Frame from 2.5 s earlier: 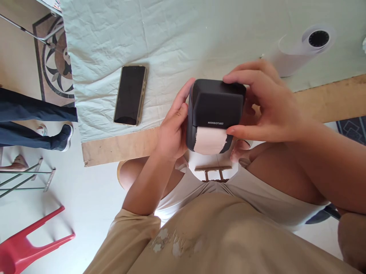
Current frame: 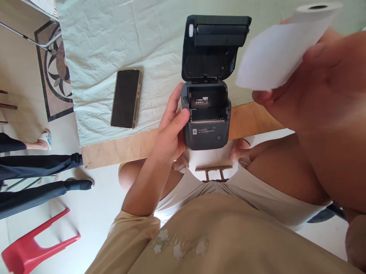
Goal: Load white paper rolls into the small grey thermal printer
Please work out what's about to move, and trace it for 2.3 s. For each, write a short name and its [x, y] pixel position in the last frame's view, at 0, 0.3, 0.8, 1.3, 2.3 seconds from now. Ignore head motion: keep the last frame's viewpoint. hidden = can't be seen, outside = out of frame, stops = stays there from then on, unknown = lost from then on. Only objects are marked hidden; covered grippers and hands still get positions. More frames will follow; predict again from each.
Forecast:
small white paper roll: [248, 84] [257, 73] [241, 76] stops
larger white paper roll: [295, 46] [295, 46] [295, 46] [295, 46] [321, 18]

